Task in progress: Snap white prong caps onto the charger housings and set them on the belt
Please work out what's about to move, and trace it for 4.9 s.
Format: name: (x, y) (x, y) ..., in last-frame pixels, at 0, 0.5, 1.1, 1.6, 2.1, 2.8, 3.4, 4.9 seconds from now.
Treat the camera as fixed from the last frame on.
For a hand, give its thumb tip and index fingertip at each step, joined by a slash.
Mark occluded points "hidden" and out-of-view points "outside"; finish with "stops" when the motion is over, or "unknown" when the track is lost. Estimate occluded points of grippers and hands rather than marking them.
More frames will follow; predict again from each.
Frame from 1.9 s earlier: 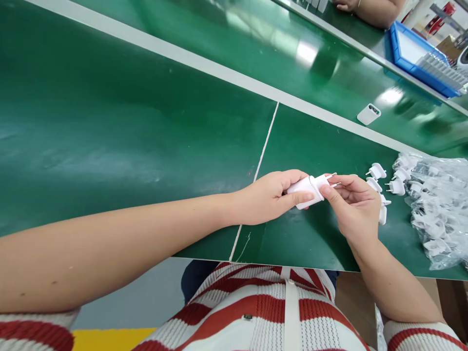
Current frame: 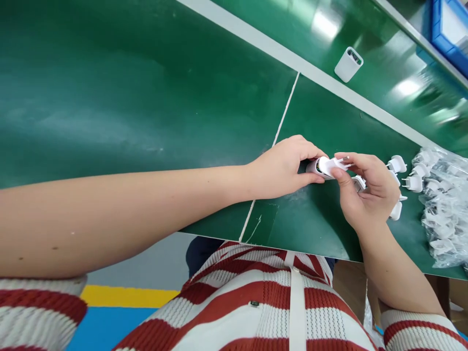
white charger housing: (317, 168) (314, 169) (308, 166) (309, 166) (311, 167) (369, 75) (380, 54) (380, 54)
white prong cap: (334, 167) (320, 173) (299, 159) (301, 161) (316, 164) (394, 53) (395, 33) (395, 33)
white charger housing: (349, 64) (349, 64) (349, 64) (349, 64) (349, 64) outside (336, 162) (326, 177)
left hand: (321, 180)/(327, 168) (323, 179)/(325, 171) (324, 179)/(329, 170) (325, 178)/(327, 171) (326, 185)/(327, 172) (277, 13)/outside (320, 185)/(321, 157) (326, 188)/(330, 179)
right hand: (337, 166)/(334, 160) (333, 167)/(328, 164) (334, 170)/(328, 164) (339, 165)/(330, 165) (334, 166)/(327, 158) (371, 74)/(374, 68) (365, 191)/(348, 180) (352, 183)/(356, 168)

